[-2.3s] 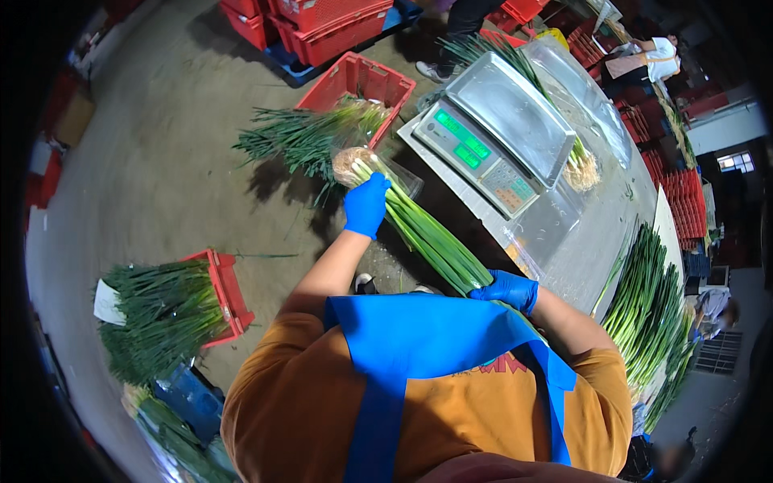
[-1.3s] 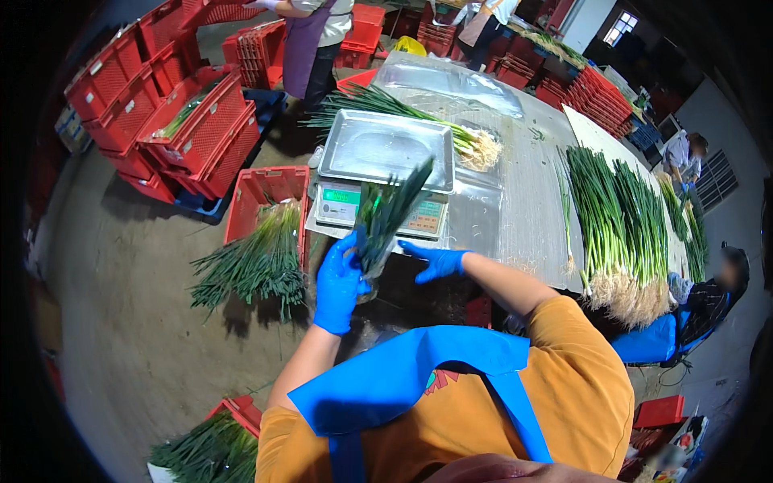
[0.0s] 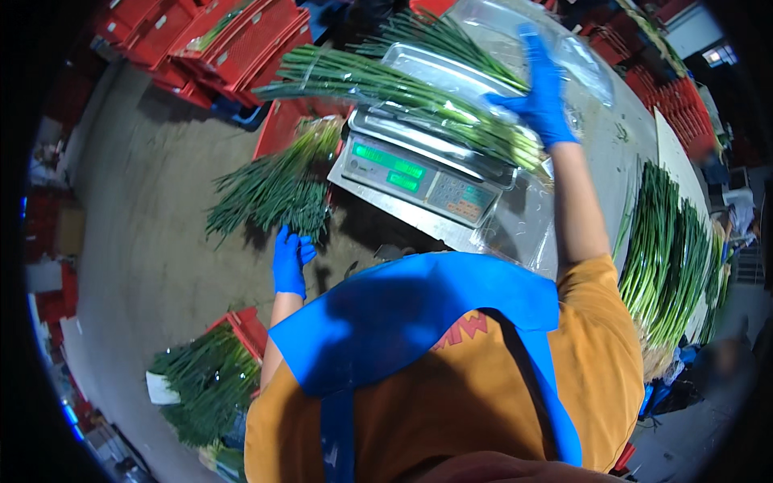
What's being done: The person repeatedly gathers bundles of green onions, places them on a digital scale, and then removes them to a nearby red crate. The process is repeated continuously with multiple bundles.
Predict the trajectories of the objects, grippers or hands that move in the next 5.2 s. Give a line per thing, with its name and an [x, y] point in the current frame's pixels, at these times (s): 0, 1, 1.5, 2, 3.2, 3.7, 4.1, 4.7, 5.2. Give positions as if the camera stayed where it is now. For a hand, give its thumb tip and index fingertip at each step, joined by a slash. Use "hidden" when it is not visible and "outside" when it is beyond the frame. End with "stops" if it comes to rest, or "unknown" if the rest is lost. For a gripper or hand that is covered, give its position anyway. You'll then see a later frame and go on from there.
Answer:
green onion bundle in clear sleeve: [405, 103] [373, 92] [289, 129] [278, 136] [372, 26] outside hidden hidden hidden
left hand: [294, 237]/[287, 227] [262, 136]/[249, 117] [252, 165]/[248, 118] [266, 179]/[261, 166] outside outside [284, 65]/[290, 72] [469, 153]/[478, 142] [567, 255]/[569, 248]
right hand: [484, 97]/[520, 32] [470, 146]/[464, 85] [324, 115]/[280, 92] [401, 105]/[405, 57] [480, 134]/[499, 103] [484, 139]/[502, 109] [510, 159]/[526, 134] [619, 270]/[640, 269] [616, 268]/[627, 268]

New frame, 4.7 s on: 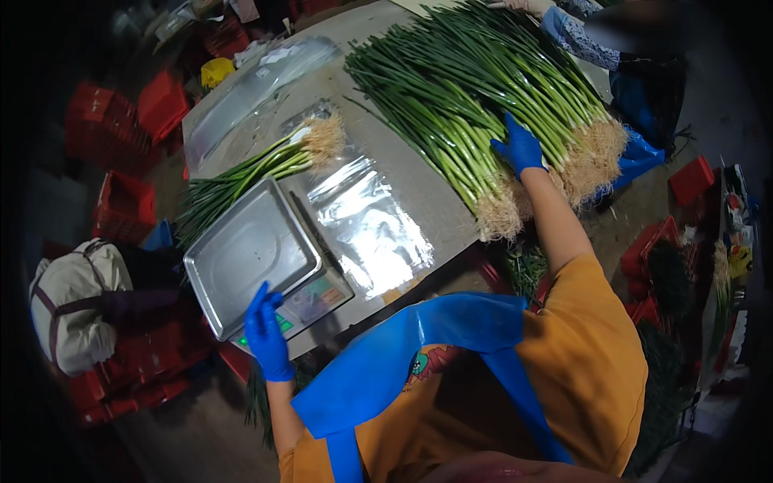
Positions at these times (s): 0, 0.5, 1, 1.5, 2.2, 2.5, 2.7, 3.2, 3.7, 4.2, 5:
green onion bundle: hidden hidden [490, 133] [496, 120] [487, 108] [499, 97] [470, 87] [253, 270] [250, 265] [249, 262] [242, 271]
left hand: [266, 306]/[263, 288] [424, 223]/[425, 210] [513, 133]/[506, 128] [511, 118]/[509, 125] [505, 116]/[507, 121] [522, 101]/[490, 109] [501, 92]/[471, 88] [261, 290]/[257, 265] [269, 296]/[246, 277] [279, 258]/[247, 222] [289, 277]/[242, 257]
right hand: [493, 142]/[507, 113] [490, 143]/[500, 126] [528, 155]/[542, 112] [530, 138]/[533, 112] [514, 155]/[515, 125] [523, 153]/[510, 140] [515, 167]/[506, 148] [352, 257]/[294, 238] [307, 232]/[264, 231] [328, 177]/[326, 172] [475, 151]/[485, 129]

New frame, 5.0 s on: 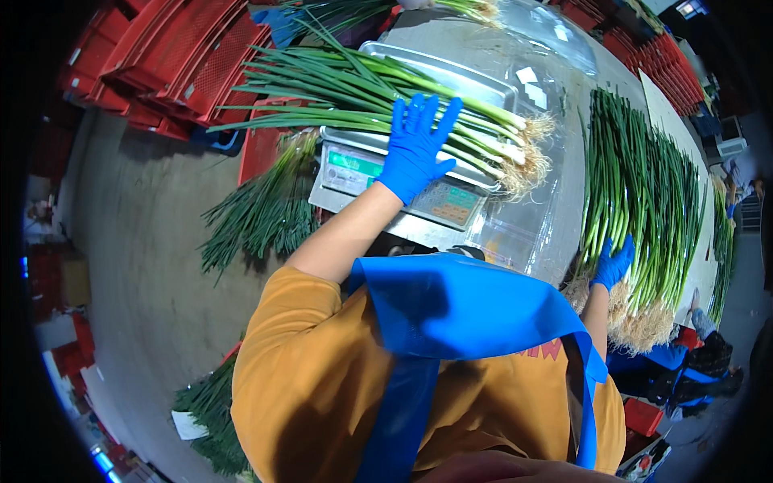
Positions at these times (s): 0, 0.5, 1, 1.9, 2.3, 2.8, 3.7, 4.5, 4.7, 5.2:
green onion bundle: [389, 106] [389, 106] [389, 106] [389, 106] [389, 106] [389, 106] [393, 105] [432, 124] [541, 160] [534, 227]
clear plastic sleeve: hidden hidden hidden hidden hidden [527, 165] [527, 165] [527, 165] [527, 165] [512, 177]
single green onion: hidden hidden hidden [616, 198] [661, 146] [416, 90] hidden hidden hidden hidden
left hand: [454, 160]/[456, 104] [479, 210]/[496, 168] [450, 143]/[460, 98] [505, 209]/[513, 176] [482, 224]/[486, 195] [446, 219]/[452, 191] [464, 153]/[491, 99] [489, 135]/[515, 111] [602, 198]/[648, 151] [514, 233]/[514, 221]
right hand: [611, 240]/[630, 236] [598, 251]/[614, 245] [606, 241]/[608, 244] [604, 219]/[604, 216] [654, 184]/[645, 159] [489, 121]/[483, 97] [561, 147]/[537, 134] [525, 186]/[517, 183] [637, 175]/[626, 150] unknown

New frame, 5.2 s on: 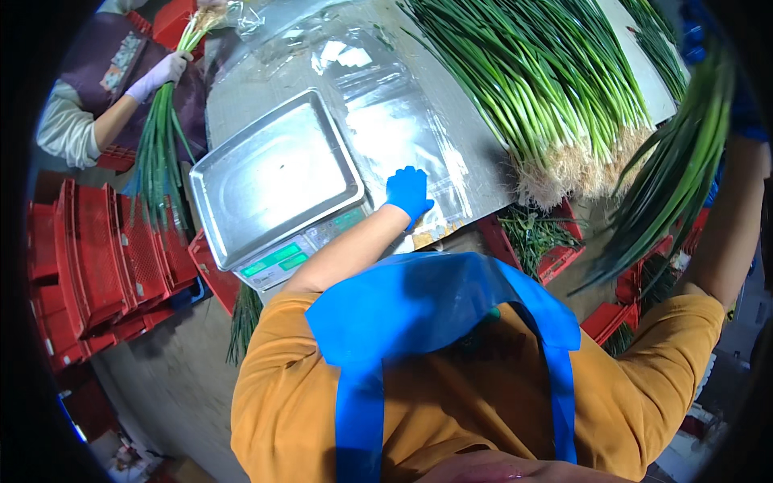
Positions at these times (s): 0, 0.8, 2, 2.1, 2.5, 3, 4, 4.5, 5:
green onion bundle: [439, 183] [491, 226] [484, 224] [484, 225] [530, 236] [476, 229] [442, 179] [315, 303] [340, 307]
clear plastic sleeve: [393, 145] [389, 145] [382, 135] [382, 133] [392, 132] [396, 121] [386, 103] [204, 336] [298, 334]
left hand: [429, 192]/[421, 182] [431, 181]/[424, 179] [427, 169]/[422, 167] [424, 166]/[420, 164] [429, 151]/[429, 148] [453, 164]/[453, 160] [421, 138]/[409, 128] [256, 353]/[234, 355] [316, 325]/[317, 324]

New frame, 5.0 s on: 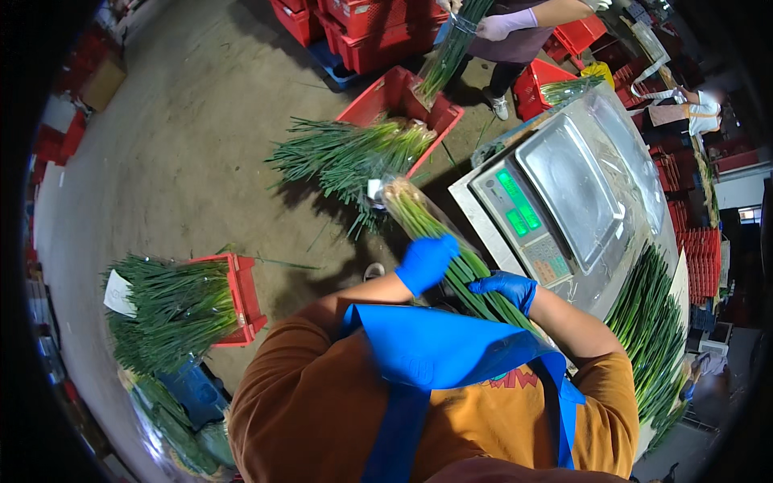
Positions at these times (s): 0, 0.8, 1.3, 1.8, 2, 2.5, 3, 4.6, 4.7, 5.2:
green onion bundle: [459, 266] [449, 96] [407, 176] [407, 176] [407, 176] hidden hidden hidden hidden hidden
clear plastic sleeve: [417, 223] [443, 113] [453, 162] hidden hidden hidden hidden hidden hidden hidden
green onion bundle: hidden hidden hidden [612, 340] [618, 341] [620, 343] [652, 328] [568, 200] stops
handful of green onions: hidden hidden hidden hidden hidden hidden hidden [610, 319] [609, 321] [635, 313]
left hand: [449, 248]/[446, 247] [408, 71]/[411, 69] [472, 222]/[478, 211] [529, 286]/[522, 284] [556, 305]/[550, 302] [600, 341]/[592, 340] [647, 326]/[640, 334] [564, 224]/[592, 203] stops
right hand: [470, 289]/[458, 285] [493, 100]/[489, 103] [552, 251]/[566, 236] [597, 357]/[613, 370] [600, 356]/[604, 363] [604, 359]/[606, 364] [619, 362]/[620, 349] [588, 344]/[600, 342] [587, 343]/[599, 343] [617, 352]/[622, 346]

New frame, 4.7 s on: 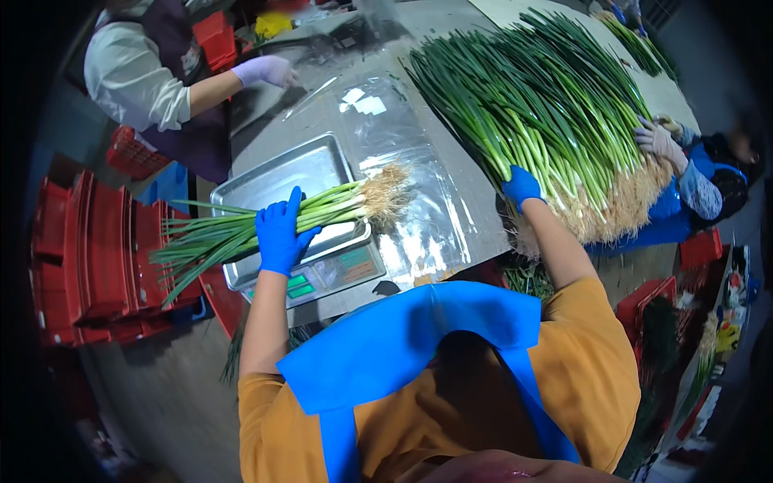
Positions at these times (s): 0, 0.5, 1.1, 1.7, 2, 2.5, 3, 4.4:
green onion bundle: [292, 220] [287, 222] [268, 230] [263, 225] [256, 224] [244, 232] stops
handful of green onions: [489, 142] [475, 129] [281, 201] hidden hidden hidden hidden hidden
left hand: [316, 230]/[299, 190] [319, 228]/[298, 188] [314, 226]/[307, 198] [313, 228]/[284, 173] [309, 225]/[273, 173] [352, 255]/[320, 205] [378, 280]/[354, 235] [329, 215]/[294, 164]
right hand: [505, 182]/[513, 162] [516, 177]/[514, 162] [322, 203]/[314, 185] [382, 156]/[376, 143] [369, 159]/[372, 132] [430, 116]/[428, 95] [316, 166]/[304, 135] [486, 197]/[493, 194]

